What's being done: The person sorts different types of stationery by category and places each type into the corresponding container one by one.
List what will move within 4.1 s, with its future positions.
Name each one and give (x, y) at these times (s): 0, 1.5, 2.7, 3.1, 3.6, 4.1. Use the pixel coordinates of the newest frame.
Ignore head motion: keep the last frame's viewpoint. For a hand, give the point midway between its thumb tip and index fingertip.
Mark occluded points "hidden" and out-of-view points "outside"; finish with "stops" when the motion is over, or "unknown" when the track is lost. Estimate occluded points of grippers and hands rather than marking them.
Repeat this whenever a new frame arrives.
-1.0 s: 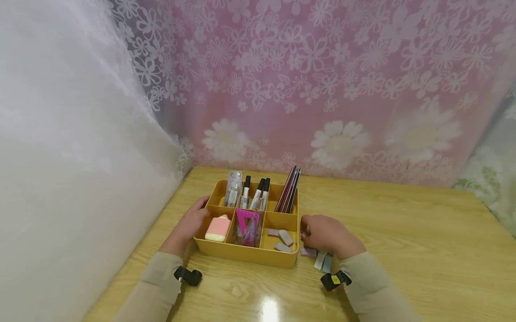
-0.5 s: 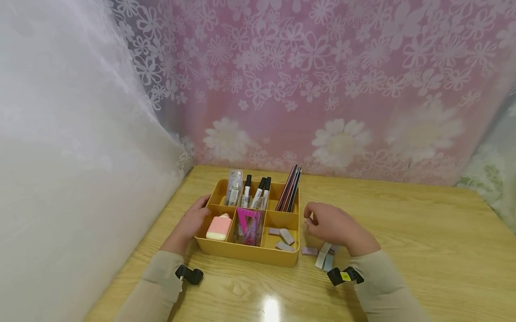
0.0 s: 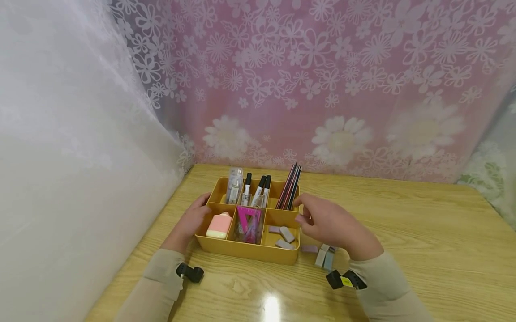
light purple eraser: (310, 249) (310, 249) (306, 237) (307, 221) (293, 215) (270, 237)
right hand: (300, 214) (311, 230) (314, 237) (312, 224) (299, 218) (289, 217)

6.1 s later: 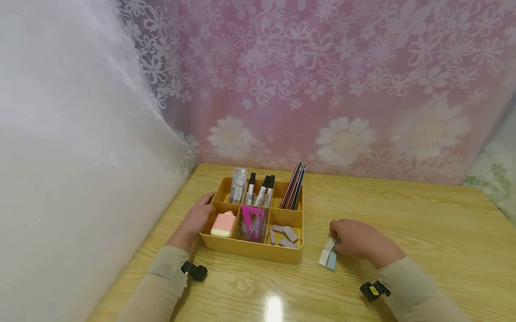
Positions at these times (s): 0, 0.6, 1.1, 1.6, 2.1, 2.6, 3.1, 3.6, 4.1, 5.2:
purple eraser: (337, 244) hidden hidden (305, 226) (297, 226) (295, 241) stops
pale gray eraser: (330, 244) (330, 244) (330, 244) (330, 244) (330, 244) (330, 244) (330, 244) (329, 244) (328, 244) (312, 220)
right hand: (340, 242) (341, 241) (333, 232) (313, 229) (303, 228) (308, 225) (329, 233) (335, 243) (334, 245) (319, 223)

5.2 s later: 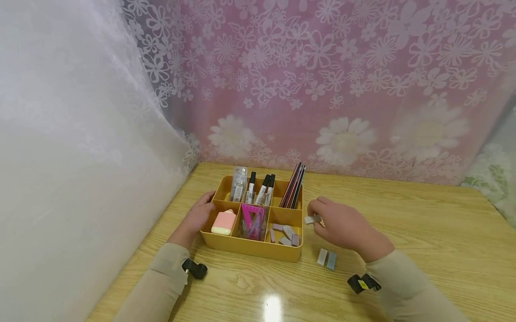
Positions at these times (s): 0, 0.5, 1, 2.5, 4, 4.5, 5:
pale gray eraser: (312, 219) (297, 215) (292, 230) stops
off-white eraser: (322, 257) (322, 257) (322, 257) (319, 255) (296, 222) (289, 239) (289, 239)
right hand: (318, 221) (304, 216) (304, 217) (328, 258) (300, 225) (296, 224) (314, 231)

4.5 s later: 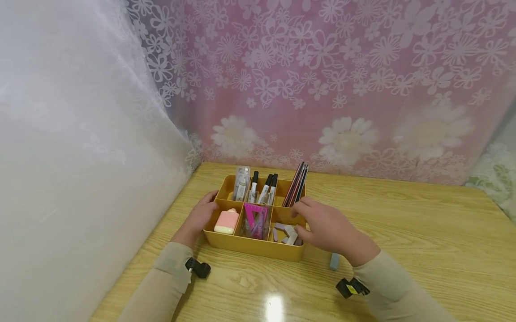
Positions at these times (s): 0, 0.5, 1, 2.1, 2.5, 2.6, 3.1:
light blue eraser: (335, 260) (335, 260) (333, 259) (327, 248) (312, 228) (309, 226) hidden
right hand: (299, 224) (317, 230) (330, 255) (330, 247) (315, 231) (311, 229) unknown

